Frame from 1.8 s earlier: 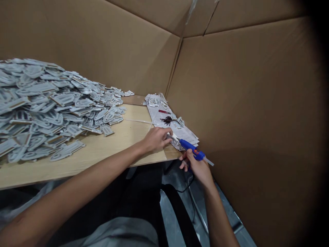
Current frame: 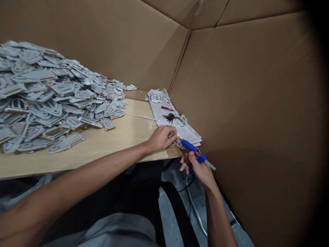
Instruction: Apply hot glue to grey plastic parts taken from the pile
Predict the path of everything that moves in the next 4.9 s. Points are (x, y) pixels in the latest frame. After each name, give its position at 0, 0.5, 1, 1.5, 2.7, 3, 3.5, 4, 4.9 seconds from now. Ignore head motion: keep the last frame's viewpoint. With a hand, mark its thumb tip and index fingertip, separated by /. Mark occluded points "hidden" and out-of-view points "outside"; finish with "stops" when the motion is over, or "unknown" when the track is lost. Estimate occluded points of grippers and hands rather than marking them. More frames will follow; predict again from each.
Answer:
blue hot glue gun: (192, 150) (203, 152) (198, 152) (187, 150) (187, 150) (200, 153) (213, 155) (214, 153) (200, 141)
left hand: (179, 136)/(174, 139) (178, 136)/(175, 138) (178, 136)/(176, 138) (178, 138)/(175, 139) (179, 137)/(175, 139) (178, 137)/(175, 139) (178, 135)/(176, 137) (168, 126)/(174, 129) (149, 115)/(149, 120)
right hand: (189, 151)/(184, 161) (212, 152)/(195, 163) (189, 155)/(190, 159) (179, 156)/(186, 157) (179, 157)/(184, 156) (192, 155)/(190, 160) (215, 162)/(202, 165) (227, 162)/(204, 164) (211, 146)/(192, 155)

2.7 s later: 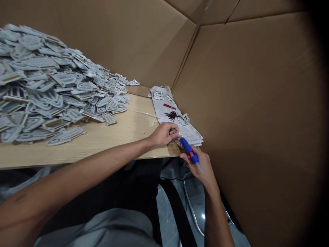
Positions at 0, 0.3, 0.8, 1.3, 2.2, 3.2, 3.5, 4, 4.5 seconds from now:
blue hot glue gun: (189, 149) (202, 152) (216, 156) (218, 154) (205, 140) (209, 146) (206, 141) (211, 113) (226, 112)
left hand: (181, 135)/(177, 138) (180, 135)/(177, 137) (181, 133)/(178, 135) (171, 124)/(176, 127) (152, 112)/(152, 116) (153, 114)/(154, 118) (155, 116)/(156, 121) (157, 119)/(159, 125) (158, 126)/(160, 130)
right hand: (180, 155)/(185, 155) (194, 154)/(191, 159) (218, 162)/(205, 164) (232, 163)/(206, 164) (218, 146)/(195, 154) (209, 169)/(188, 161) (205, 159)/(189, 158) (223, 104)/(206, 128) (237, 104)/(219, 121)

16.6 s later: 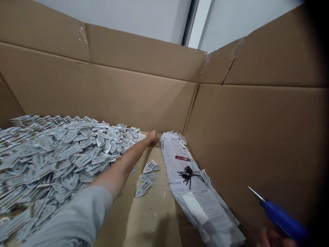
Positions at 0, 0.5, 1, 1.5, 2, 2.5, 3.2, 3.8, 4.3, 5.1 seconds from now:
blue hot glue gun: hidden hidden (296, 236) outside (185, 197) (172, 199) (183, 188) (179, 189) (175, 192) (179, 192)
small bunch of grey plastic parts: (148, 177) (148, 177) (148, 177) (148, 177) (148, 177) (148, 177) (152, 186) (157, 196) (154, 196) (151, 206)
left hand: (160, 137)/(157, 137) (162, 140)/(158, 140) (162, 143)/(157, 144) (164, 192)/(160, 192) (158, 198)/(158, 202) (160, 204)/(158, 203) unknown

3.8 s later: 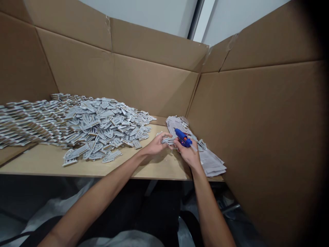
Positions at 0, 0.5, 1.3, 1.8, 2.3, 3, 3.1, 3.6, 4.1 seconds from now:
blue hot glue gun: (183, 138) (180, 140) (183, 139) (192, 138) (192, 138) (194, 138) (194, 137) (185, 141) (182, 141)
small bunch of grey plastic parts: (168, 141) (166, 140) (166, 141) (159, 134) (161, 133) (162, 134) (162, 134) (164, 134) (165, 136)
left hand: (175, 144)/(173, 137) (172, 142)/(172, 139) (176, 145)/(172, 140) (165, 133)/(159, 136) (166, 134)/(161, 136) (168, 134)/(164, 137) (169, 134)/(166, 137) (169, 135)/(169, 137) (170, 140)/(172, 138)
right hand: (175, 140)/(176, 141) (172, 142)/(173, 142) (174, 141)/(178, 145) (186, 135)/(185, 139) (185, 137)/(185, 136) (187, 134)/(184, 136) (189, 134)/(184, 136) (179, 142)/(179, 149) (176, 143)/(176, 147)

